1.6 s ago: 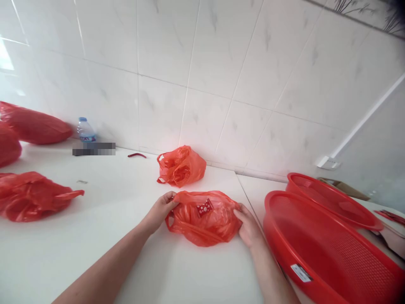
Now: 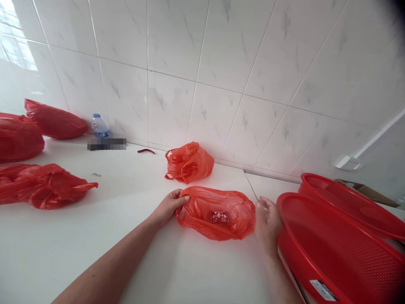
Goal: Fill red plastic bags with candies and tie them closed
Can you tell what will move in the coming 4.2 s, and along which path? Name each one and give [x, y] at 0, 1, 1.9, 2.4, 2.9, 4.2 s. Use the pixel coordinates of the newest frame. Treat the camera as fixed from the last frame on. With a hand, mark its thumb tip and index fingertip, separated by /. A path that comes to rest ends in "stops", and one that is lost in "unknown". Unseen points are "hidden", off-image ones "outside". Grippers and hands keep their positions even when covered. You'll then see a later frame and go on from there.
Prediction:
red plastic bag: [216, 214] [211, 214] [212, 214] [207, 217] stops
red plastic colander basket: [354, 205] [354, 205] [354, 205] [354, 205] [354, 205] [297, 205]
red candy packet with white dots: [220, 217] [215, 212] [207, 221] stops
right hand: [257, 204]/[259, 198] [218, 218]/[213, 204] [239, 209]/[247, 201] [234, 210]/[230, 207] [247, 203]/[237, 205] [295, 225]/[289, 221]

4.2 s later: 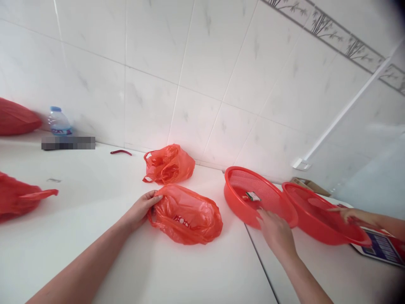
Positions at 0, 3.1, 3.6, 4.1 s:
red plastic colander basket: [259, 199] [290, 256] stops
black and white candy packet: [253, 197] hidden hidden [270, 233]

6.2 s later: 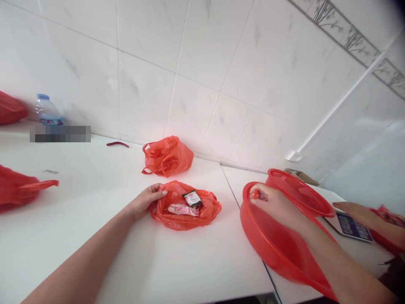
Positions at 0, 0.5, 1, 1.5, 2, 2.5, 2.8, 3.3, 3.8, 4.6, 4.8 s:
red plastic bag: [185, 206] [184, 207] [184, 208] [183, 207] [187, 187] [185, 192] [186, 189] [189, 207] [193, 206] [199, 210] [199, 210]
black and white candy packet: [192, 199] [192, 199] [192, 199] [192, 199] [188, 187] hidden hidden hidden hidden hidden hidden
small red-orange candy: [255, 194] [190, 208] [190, 208] [190, 208] hidden hidden hidden hidden hidden hidden hidden
left hand: [168, 193]/[167, 192] [168, 193]/[166, 194] [166, 193]/[164, 194] [166, 193]/[164, 193] [150, 177]/[153, 181] [147, 173]/[149, 174] [146, 175]/[147, 166] [166, 186]/[166, 184] [166, 185]/[166, 181] [184, 202]/[181, 199] [180, 197]/[177, 200]
right hand: [257, 201]/[258, 203] [248, 200]/[249, 200] unknown

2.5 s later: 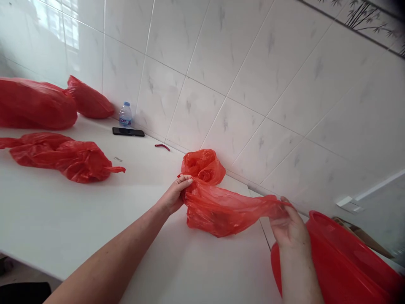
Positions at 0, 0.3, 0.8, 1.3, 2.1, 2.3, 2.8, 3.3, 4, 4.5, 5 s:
red plastic bag: [221, 209] [224, 206] [224, 227] [229, 227] [233, 234] [233, 233] [232, 236] [226, 234] [225, 219] [214, 222] [208, 227]
left hand: [193, 181]/[192, 182] [191, 182]/[192, 173] [205, 198]/[203, 195] [205, 197]/[205, 192] [220, 219]/[216, 215] [214, 213]/[211, 215] [218, 212]/[212, 214] [214, 213]/[209, 214] [196, 191]/[194, 194] [208, 241]/[215, 198] [204, 221]/[201, 221]
right hand: [282, 205]/[286, 202] [294, 205]/[296, 205] [211, 218]/[206, 197] [213, 215]/[221, 196] [221, 207]/[211, 207] [228, 208]/[215, 201] [224, 221]/[219, 204] [231, 215]/[223, 207] [253, 211]/[257, 204] [209, 235]/[216, 200] [207, 218]/[207, 224]

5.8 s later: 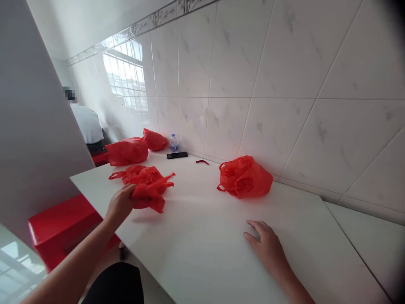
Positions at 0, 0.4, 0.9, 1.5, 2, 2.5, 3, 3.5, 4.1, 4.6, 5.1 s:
red plastic bag: hidden hidden hidden hidden [255, 204] [255, 240] [259, 237] [267, 240] [279, 247] [255, 229] [269, 226]
red plastic bag stuffed with spare bags: [246, 177] [246, 177] [246, 177] [252, 179] [259, 183] [255, 186] stops
left hand: [140, 195]/[144, 191] [158, 204]/[151, 187] [190, 200]/[195, 186] [249, 182]/[248, 174] [247, 209]/[256, 203] [236, 236]/[241, 232] [252, 234]/[251, 207] [244, 220]/[249, 211] [255, 241]/[259, 215] [246, 223]/[250, 215] [239, 213]/[235, 198]
right hand: [249, 233]/[246, 224] [250, 233]/[246, 227] [236, 212]/[232, 193] [263, 199]/[258, 194] [270, 199]/[258, 195] [280, 203]/[278, 198] [310, 229]/[304, 229] [289, 235]/[284, 236] [297, 231]/[288, 228] [270, 242]/[272, 231] [294, 237]/[291, 233]

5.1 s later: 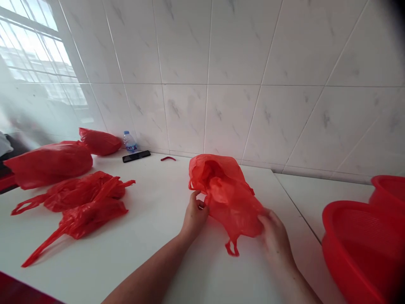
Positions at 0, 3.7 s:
red plastic bag: [235, 211] [230, 227]
left hand: [209, 206]/[203, 192] [235, 239]/[243, 239]

